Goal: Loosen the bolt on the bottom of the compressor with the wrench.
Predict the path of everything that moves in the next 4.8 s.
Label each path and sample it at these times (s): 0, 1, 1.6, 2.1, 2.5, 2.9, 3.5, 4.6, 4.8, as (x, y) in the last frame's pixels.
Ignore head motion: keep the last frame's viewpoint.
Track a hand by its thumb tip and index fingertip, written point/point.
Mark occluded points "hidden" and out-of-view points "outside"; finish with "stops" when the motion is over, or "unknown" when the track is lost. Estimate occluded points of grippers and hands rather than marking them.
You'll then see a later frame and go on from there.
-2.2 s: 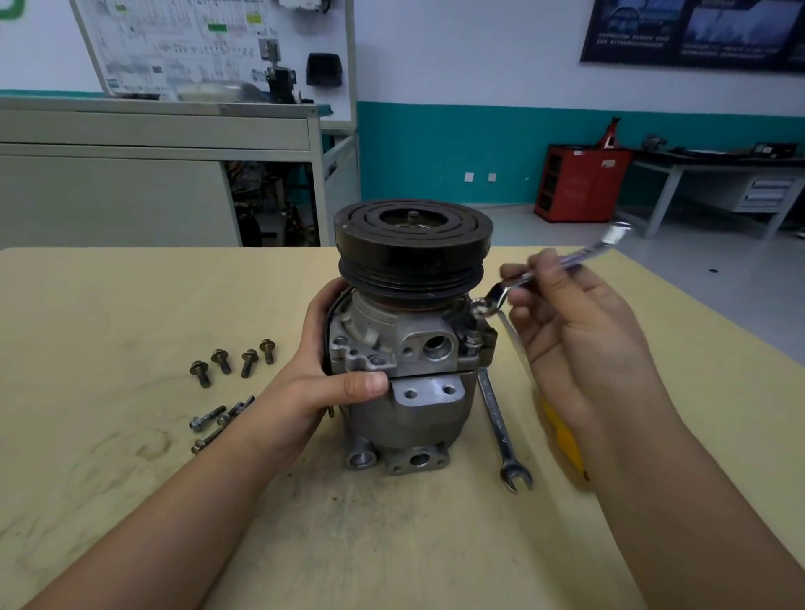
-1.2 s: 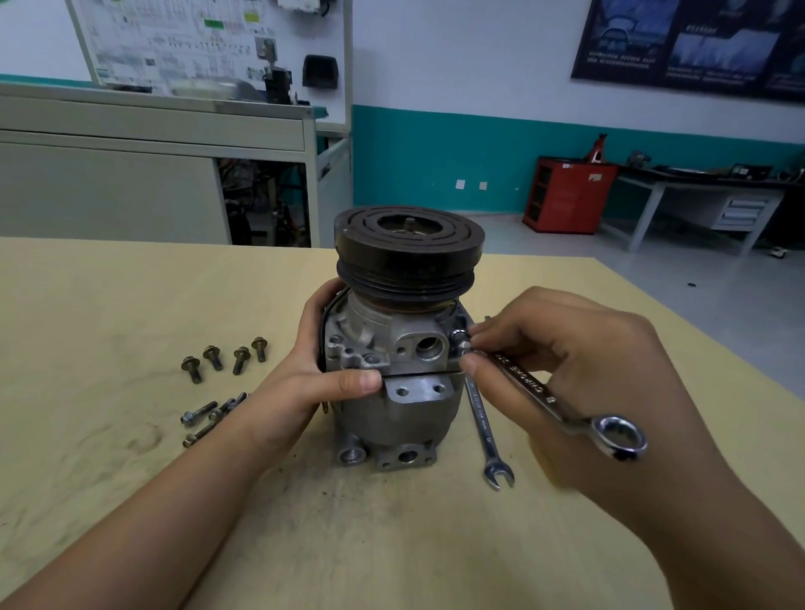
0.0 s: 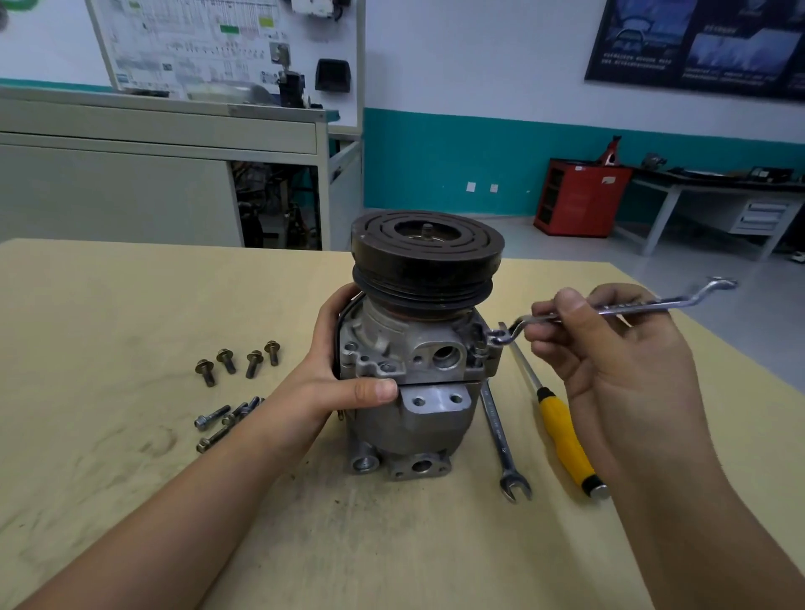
silver offset ring wrench: (610, 309) (553, 407) (585, 406) (571, 413) (547, 427) (608, 359) (497, 296) (582, 426) (603, 385)
right hand: (570, 295)/(580, 299) (477, 359)/(497, 376) (533, 404)/(482, 362) (505, 387)/(483, 369) (497, 407)/(475, 382) (553, 355)/(557, 355) (484, 280)/(502, 291) (524, 367)/(549, 425) (556, 356)/(570, 392)

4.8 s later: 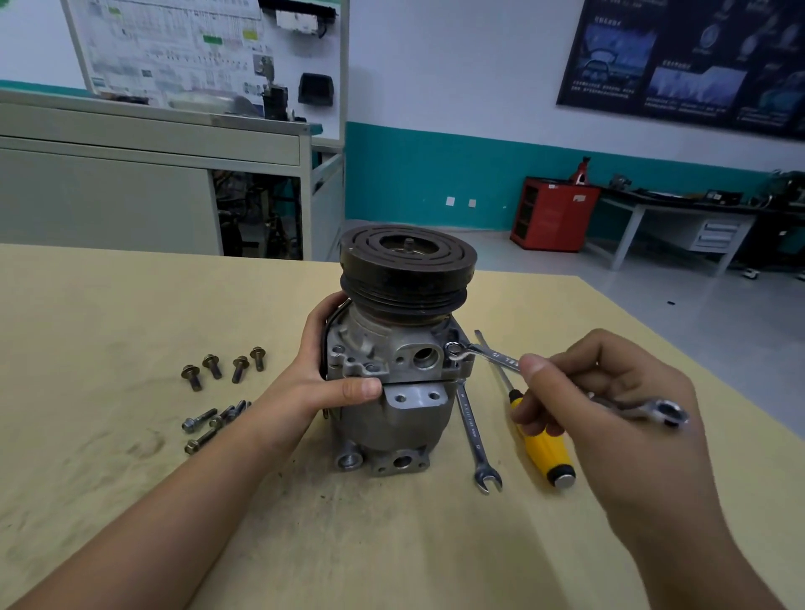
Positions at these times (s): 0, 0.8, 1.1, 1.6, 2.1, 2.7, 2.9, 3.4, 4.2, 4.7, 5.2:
silver offset ring wrench: (560, 381) (480, 305) (461, 329) (480, 294) (536, 348) (517, 355) (512, 357) (506, 362) (499, 365) stops
small steel bolt: (455, 351) (455, 351) (455, 351) (455, 351) (455, 351) (447, 357) (451, 350) (463, 338) (163, 409) (170, 423) (192, 415)
left hand: (378, 398)/(358, 291) (380, 399)/(358, 294) (378, 398)/(359, 294) (379, 398)/(360, 294) (394, 409)/(358, 289) (447, 353)/(428, 339) (454, 375)/(445, 340) (464, 338)/(469, 327) (164, 398)/(171, 395) (179, 434)/(184, 425) (168, 446)/(183, 438)
right hand: (521, 356)/(533, 387) (473, 280)/(461, 295) (446, 293)/(448, 318) (472, 274)/(481, 293) (531, 323)/(527, 335) (509, 333)/(504, 344) (504, 334)/(499, 345) (499, 342)/(496, 353) (495, 339)/(489, 356) (498, 340)/(487, 358) (492, 344)/(481, 361)

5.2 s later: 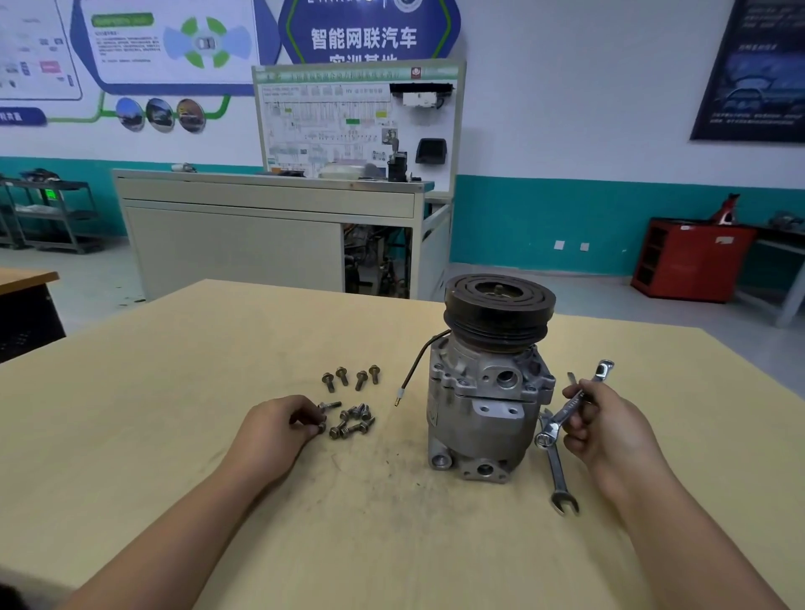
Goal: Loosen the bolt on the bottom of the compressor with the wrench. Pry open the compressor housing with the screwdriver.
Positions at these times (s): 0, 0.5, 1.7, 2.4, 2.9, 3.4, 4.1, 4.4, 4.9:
silver offset ring wrench: (575, 402) (612, 383) (586, 467) stops
yellow-handled screwdriver: (572, 379) (572, 379) (572, 379) (604, 434) (658, 457) (695, 505) (709, 515) (723, 507) (722, 508)
left hand: (313, 427)/(323, 422) (325, 410)/(333, 398) (469, 415)/(414, 331) (447, 405)/(437, 359) (438, 422)/(434, 369) (436, 427)/(432, 364) (435, 426)/(431, 363) (447, 425)/(428, 363) (451, 427)/(431, 367)
right hand: (575, 381)/(562, 394) (617, 368)/(595, 381) (581, 430)/(608, 446) (608, 458)/(617, 463) (672, 517)/(674, 505) (753, 586)/(740, 576) (766, 589)/(739, 567) (773, 572)/(742, 539) (757, 567)/(741, 551)

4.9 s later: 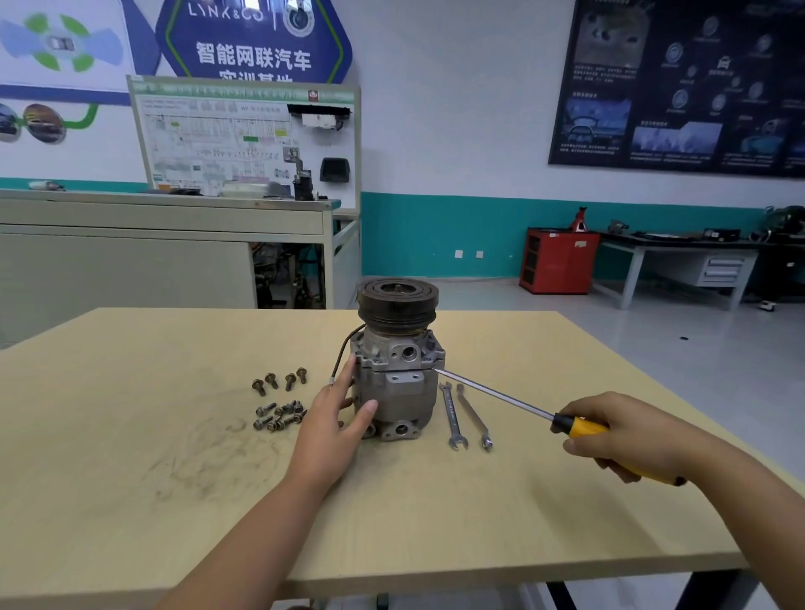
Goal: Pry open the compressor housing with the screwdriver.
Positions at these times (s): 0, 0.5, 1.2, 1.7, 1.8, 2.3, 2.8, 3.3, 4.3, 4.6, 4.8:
yellow-handled screwdriver: (551, 418) (541, 421) (539, 428) (537, 426) (537, 428) (535, 430) (524, 441) (528, 427) (519, 439) (512, 448) (521, 439)
left hand: (372, 398)/(352, 351) (370, 398)/(356, 352) (372, 400)/(346, 346) (418, 410)/(351, 344) stops
right hand: (563, 442)/(556, 436) (552, 445)/(578, 455) (549, 449)/(573, 461) (549, 450)/(570, 463) (549, 452)/(567, 463) (545, 455)/(568, 468) (532, 467)/(556, 484) (533, 451)/(569, 465) (523, 458)/(564, 480) (515, 471)/(547, 487) (529, 454)/(566, 477)

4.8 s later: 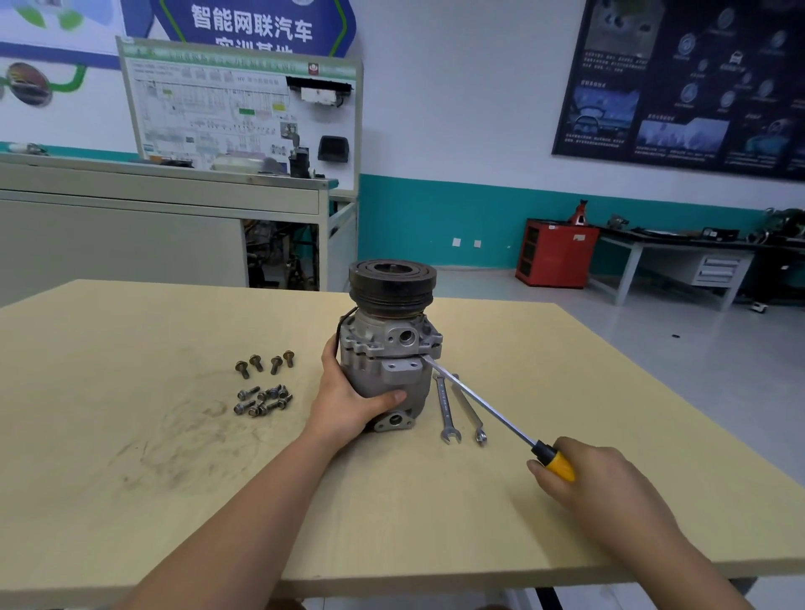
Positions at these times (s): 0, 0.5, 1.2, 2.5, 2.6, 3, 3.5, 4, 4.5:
yellow-handled screwdriver: (518, 435) (555, 415) (555, 428) (515, 432) (515, 432) (500, 446) (500, 446) (529, 454) (475, 380)
metal compressor with black pulley: (390, 346) (406, 350) stops
left hand: (407, 396)/(345, 331) (409, 388)/(325, 342) (425, 398)/(346, 334) (423, 402)/(344, 334) (422, 402)/(343, 334) (421, 401)/(343, 334) (404, 399)/(345, 338) (325, 344)/(340, 331) (344, 309)/(370, 316)
right hand: (526, 452)/(565, 478) (559, 442)/(597, 465) (564, 457)/(614, 478) (516, 453)/(560, 478) (517, 452)/(563, 478) (504, 466)/(545, 494) (502, 470)/(545, 497) (527, 490)/(562, 510) (448, 393)/(450, 359)

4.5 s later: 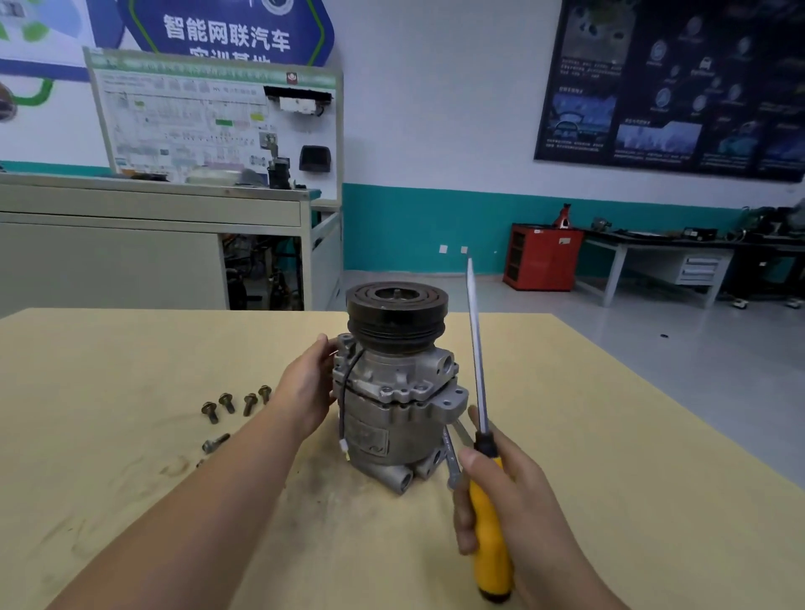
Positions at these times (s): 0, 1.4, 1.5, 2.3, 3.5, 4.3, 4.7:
yellow-handled screwdriver: (483, 428) (495, 403) (489, 404) (597, 467) (600, 499) (596, 474) (569, 491)
left hand: (326, 337)/(355, 343) (280, 379)/(303, 431) (297, 390)/(308, 441) (373, 462)/(348, 444) (372, 463)/(349, 452) (388, 444)/(319, 399) (420, 438)/(357, 377)
right hand: (452, 445)/(453, 403) (485, 387)/(450, 388) (484, 390)/(444, 398) (608, 524)/(616, 524) (634, 545)/(667, 563) (624, 515)/(649, 520) (588, 531)/(620, 539)

